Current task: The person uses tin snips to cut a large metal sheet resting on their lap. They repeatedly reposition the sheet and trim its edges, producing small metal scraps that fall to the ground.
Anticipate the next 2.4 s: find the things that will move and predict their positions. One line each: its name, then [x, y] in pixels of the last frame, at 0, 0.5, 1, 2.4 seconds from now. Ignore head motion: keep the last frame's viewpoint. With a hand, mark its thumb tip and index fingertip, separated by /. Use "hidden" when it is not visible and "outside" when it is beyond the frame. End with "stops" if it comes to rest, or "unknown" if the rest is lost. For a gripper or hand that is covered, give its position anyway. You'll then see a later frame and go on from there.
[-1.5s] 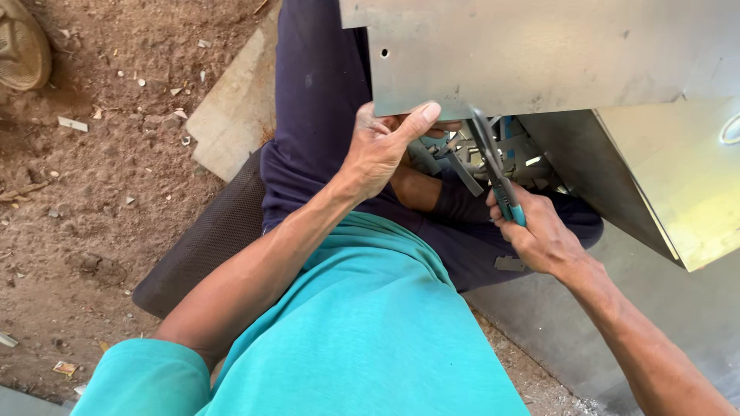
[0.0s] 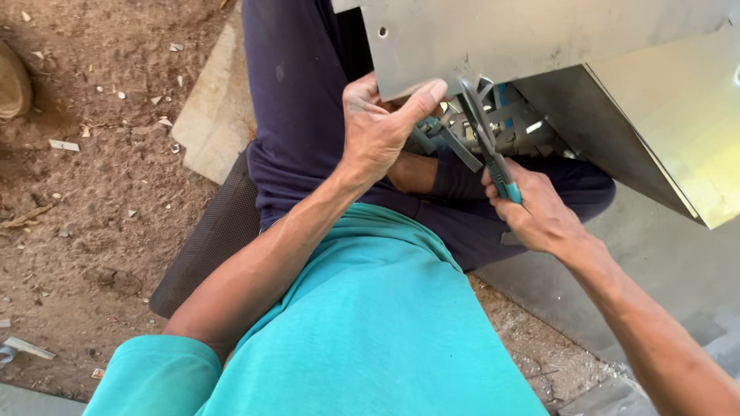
large gray metal sheet: [515, 39] [520, 40] [492, 38] [475, 82]
teal-handled tin snips: [488, 143] [488, 142] [449, 150] [490, 297]
left hand: [438, 87]/[436, 81] [440, 89]/[440, 86] [437, 91]/[435, 84] [502, 136]/[474, 125]
right hand: [500, 199]/[491, 181] [486, 211]/[474, 192] [428, 204]/[424, 201] [506, 313]/[503, 298]

